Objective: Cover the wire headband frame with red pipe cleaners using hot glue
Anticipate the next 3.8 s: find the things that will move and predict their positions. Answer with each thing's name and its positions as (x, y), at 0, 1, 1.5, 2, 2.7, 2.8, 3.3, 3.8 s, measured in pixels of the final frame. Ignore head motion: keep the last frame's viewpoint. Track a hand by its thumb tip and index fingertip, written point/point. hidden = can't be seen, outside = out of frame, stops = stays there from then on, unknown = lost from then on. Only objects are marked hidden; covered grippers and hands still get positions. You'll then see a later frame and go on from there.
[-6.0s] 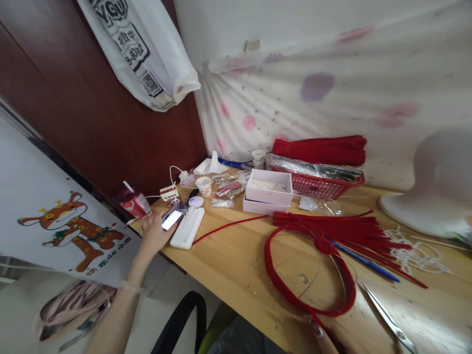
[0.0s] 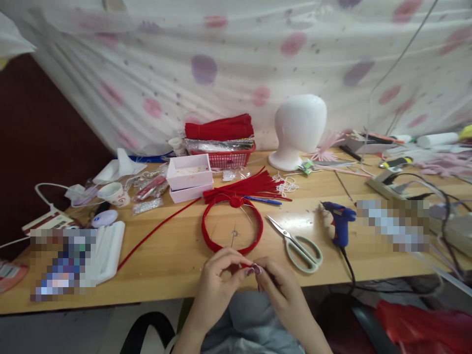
red pipe cleaner: (257, 280) (233, 317) (215, 309) (213, 313) (213, 310) (213, 311) (214, 312) (209, 283)
blue hot glue gun: (339, 218) (339, 218) (329, 240) (311, 277) (276, 265) (285, 263) (323, 254) (353, 228)
left hand: (250, 265)/(252, 266) (211, 270)/(221, 269) (207, 257)/(214, 260) (206, 257)/(212, 260) (199, 256)/(206, 257) (200, 256)/(205, 258) (203, 260)/(206, 260) (203, 261)/(207, 256)
right hand: (255, 266)/(251, 280) (316, 266)/(319, 267) unknown

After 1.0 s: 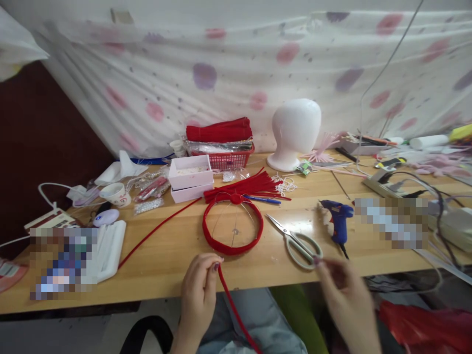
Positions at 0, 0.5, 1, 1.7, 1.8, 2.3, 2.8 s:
red pipe cleaner: (235, 312) (217, 306) (215, 309) (215, 306) (215, 307) (216, 309) (211, 281)
blue hot glue gun: (338, 216) (328, 235) (312, 268) (277, 258) (285, 254) (322, 245) (351, 223)
left hand: (213, 265)/(223, 264) (208, 254)/(216, 258) (207, 254)/(213, 257) (201, 253)/(208, 255) (201, 254)/(206, 256) (205, 257)/(208, 258) (205, 259)/(209, 254)

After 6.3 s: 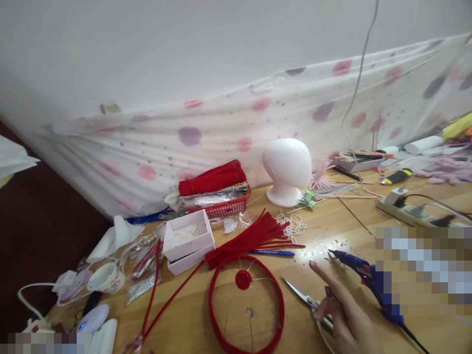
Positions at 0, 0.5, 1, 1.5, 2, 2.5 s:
red pipe cleaner: hidden (169, 297) (168, 316) stops
red wire headband frame: (246, 307) (246, 307) (246, 307) (246, 307) (246, 307) (245, 320)
right hand: (324, 295)/(318, 265) (361, 281)/(297, 242) (349, 283)/(263, 256) outside (316, 283)/(301, 273) (276, 323)/(267, 328)

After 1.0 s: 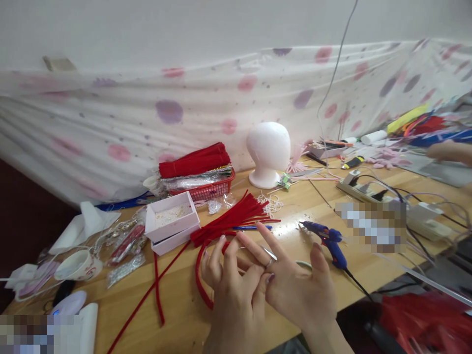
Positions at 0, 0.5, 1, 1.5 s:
red wire headband frame: (221, 264) (221, 264) (221, 264) (227, 283)
left hand: (258, 270)/(263, 269) (281, 302)/(276, 289) (224, 300)/(228, 309) (194, 302)/(201, 294)
right hand: (316, 238)/(249, 226) (282, 330)/(269, 321) (291, 245)/(278, 240) (257, 280)/(249, 285)

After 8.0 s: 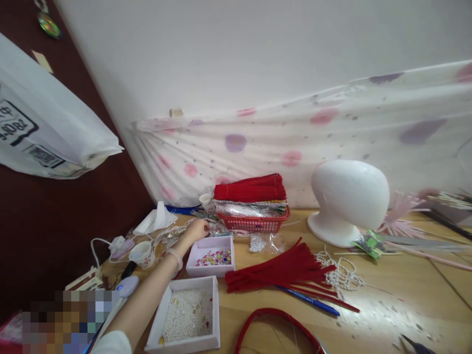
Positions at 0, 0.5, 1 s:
small pink pipe cleaner piece: hidden (204, 221) (266, 348)
left hand: (215, 227)/(214, 222) (205, 221)/(204, 220) outside/(258, 346)

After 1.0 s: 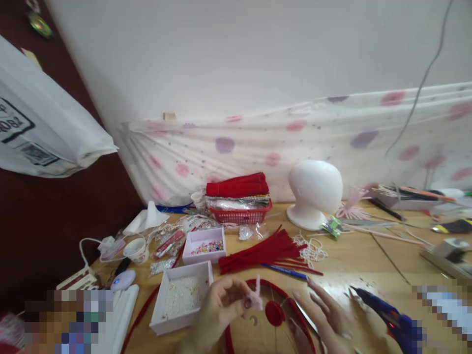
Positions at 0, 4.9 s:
left hand: (255, 301)/(249, 299) (291, 224)/(288, 220)

